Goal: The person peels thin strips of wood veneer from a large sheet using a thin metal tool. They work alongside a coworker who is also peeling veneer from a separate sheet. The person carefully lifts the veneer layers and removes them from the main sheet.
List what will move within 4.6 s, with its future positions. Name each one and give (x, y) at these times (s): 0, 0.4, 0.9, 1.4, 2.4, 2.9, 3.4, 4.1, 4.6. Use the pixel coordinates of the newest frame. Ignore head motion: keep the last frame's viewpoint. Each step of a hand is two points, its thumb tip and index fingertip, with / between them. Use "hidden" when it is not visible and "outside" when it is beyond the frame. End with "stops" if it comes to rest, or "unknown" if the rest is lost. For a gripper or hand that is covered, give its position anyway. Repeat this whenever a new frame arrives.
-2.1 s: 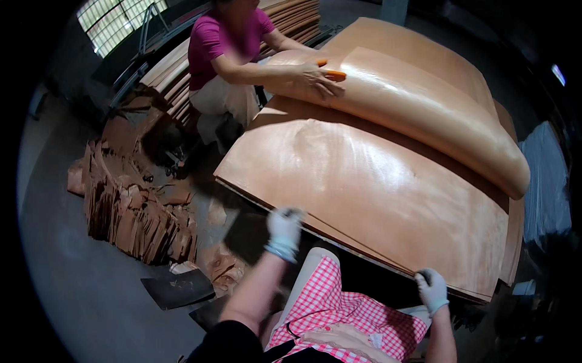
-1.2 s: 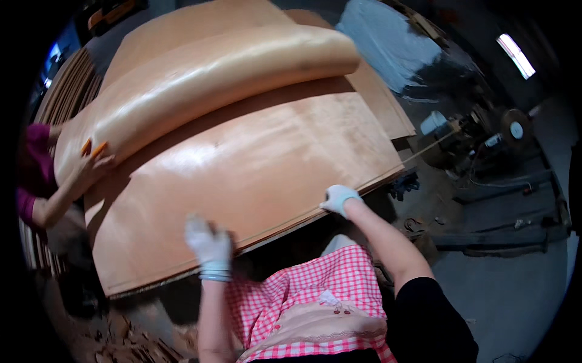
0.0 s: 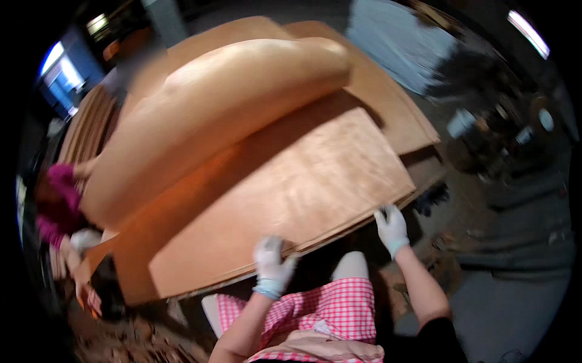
thin brown veneer tape strip: (407, 200) (341, 264) (229, 278) (169, 208) (167, 206) (167, 194) (160, 245) (174, 241) (182, 266)
left hand: (299, 258)/(284, 241) (288, 290)/(286, 285) (199, 281)/(198, 281) (147, 214)/(147, 218) (161, 217)/(153, 208) (154, 216)/(149, 209) (169, 254)/(141, 252) (168, 254)/(159, 245) (163, 253)/(158, 244)
right hand: (377, 212)/(380, 209) (278, 296)/(276, 281) (266, 274)/(273, 272) (184, 204)/(192, 203) (175, 204)/(182, 206) (167, 196)/(172, 195) (166, 243)/(172, 245) (182, 235)/(190, 236) (186, 268)/(193, 265)

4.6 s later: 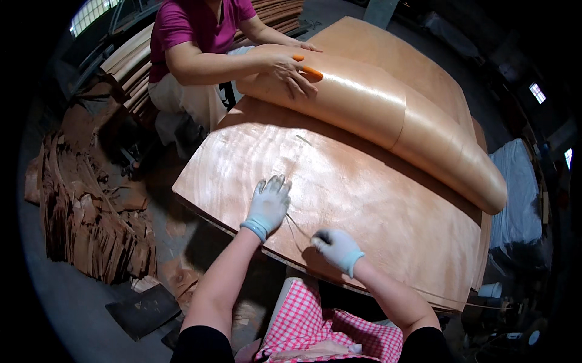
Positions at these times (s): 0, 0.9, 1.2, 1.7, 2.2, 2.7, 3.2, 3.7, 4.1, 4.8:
thin brown veneer tape strip: (301, 229) (307, 262) (296, 254) (281, 251) (298, 257) (362, 280) (402, 292) (415, 299) (461, 313) (426, 329)
left hand: (287, 195)/(286, 180) (265, 233)/(264, 235) (204, 196)/(206, 199) (183, 188)/(180, 188) (182, 189)/(178, 184) (268, 211)/(259, 188) (359, 273)/(361, 240) (348, 271)/(355, 239) (386, 302)/(388, 292) (365, 321)/(367, 318)
right hand: (313, 240)/(315, 239) (343, 278)/(344, 281) (402, 292)/(401, 295) (399, 292)/(400, 294) (396, 294)/(401, 295) (387, 288)/(393, 293) (425, 302)/(423, 300) (451, 308)/(451, 308) (430, 308)/(430, 305) (368, 322)/(370, 305)

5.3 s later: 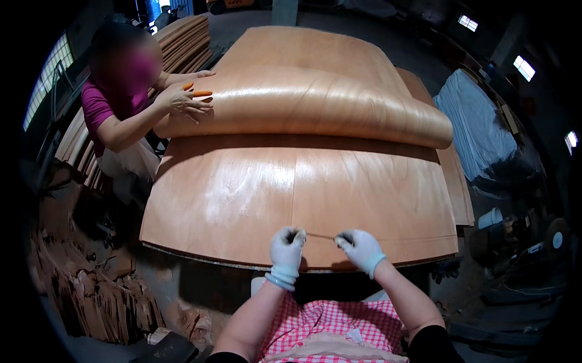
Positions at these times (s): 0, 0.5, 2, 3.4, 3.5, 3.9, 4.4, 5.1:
thin brown veneer tape strip: (321, 236) (357, 164) (370, 177) (365, 205) (364, 210) (365, 211) stops
left hand: (303, 232)/(301, 235) (301, 173)/(281, 161) (306, 162)/(291, 149) (288, 200)/(253, 186) (299, 213)/(265, 191) (300, 216)/(284, 202) (300, 216)/(275, 197) (304, 211)/(279, 195)
right hand: (336, 240)/(339, 238) (305, 147)/(302, 151) (322, 163)/(322, 167) (306, 198)/(305, 205) (306, 203)/(307, 210) (305, 205)/(307, 213) (309, 201)/(307, 205) (308, 204)/(310, 210)

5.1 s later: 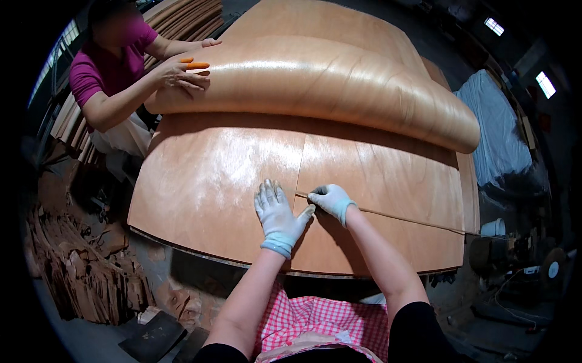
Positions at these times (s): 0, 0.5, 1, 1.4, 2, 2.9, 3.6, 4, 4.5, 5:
thin brown veneer tape strip: (377, 213) (378, 215) (379, 228) (385, 256) (274, 247) (249, 255) (339, 266) (382, 264) (399, 264) (446, 285)
left hand: (304, 205)/(278, 184) (301, 208)/(291, 193) (304, 211)/(299, 193) (298, 242)/(302, 240) (207, 228)/(210, 237) (140, 217)/(134, 215) (308, 248)/(299, 218) (330, 257)/(323, 222) (317, 259)/(311, 224) (385, 303)/(383, 292)
right hand: (310, 197)/(311, 203) (307, 196)/(310, 204) (315, 223)/(318, 222) (318, 249)/(317, 251) (348, 263)/(349, 264) (379, 267)/(384, 266) (365, 266)/(375, 265) (411, 265)/(410, 262) (442, 259)/(445, 259) (396, 297)/(398, 293)

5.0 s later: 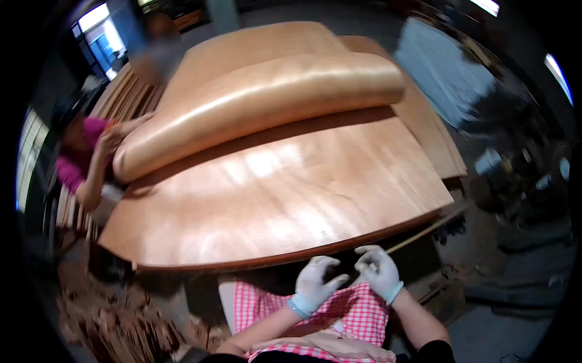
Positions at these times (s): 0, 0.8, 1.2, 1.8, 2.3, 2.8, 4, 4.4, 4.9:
thin brown veneer tape strip: (414, 238) (227, 258) (226, 264) (306, 253) (372, 236) (386, 233) (219, 261) (233, 261) (334, 244)
left hand: (344, 275)/(337, 265) (153, 261)/(152, 262) (151, 262)/(149, 263) (228, 243)/(212, 228) (312, 247)/(298, 223) (313, 250)/(301, 225) (142, 265)/(140, 265) (141, 268)/(139, 268) (321, 242)/(303, 214)
right hand: (358, 266)/(361, 262) (368, 231)/(371, 228) (364, 240)/(379, 235) (346, 241)/(361, 237) (408, 224)/(408, 221) (445, 214)/(448, 214) (369, 228)/(373, 228) (353, 236)/(368, 230) (344, 241)/(357, 237)

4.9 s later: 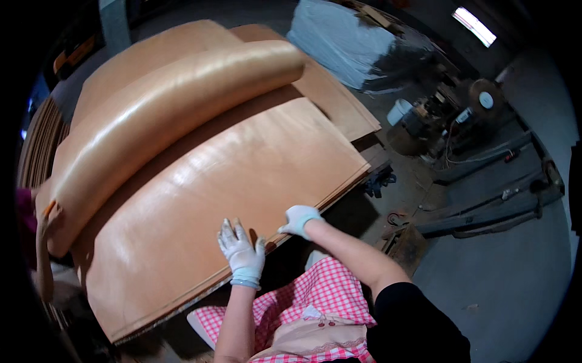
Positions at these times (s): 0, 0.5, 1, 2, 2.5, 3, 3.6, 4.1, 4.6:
thin brown veneer tape strip: (273, 238) (317, 206) (379, 166) (220, 276) (178, 306) (205, 285) (327, 195) (316, 208) (399, 146)
left hand: (259, 241)/(230, 221) (256, 248)/(226, 224) (268, 243)/(256, 235) (184, 300)/(178, 297) (112, 331)/(114, 334) (110, 333)/(100, 340) (259, 240)/(234, 220) (253, 249)/(228, 227) (261, 241)/(239, 224)
right hand: (280, 231)/(292, 223) (360, 171)/(360, 170) (345, 187)/(348, 185) (275, 247)/(277, 243) (289, 230)/(297, 224) (282, 233)/(293, 225) (287, 228)/(287, 224) (357, 173)/(357, 171) (364, 162)/(369, 161)

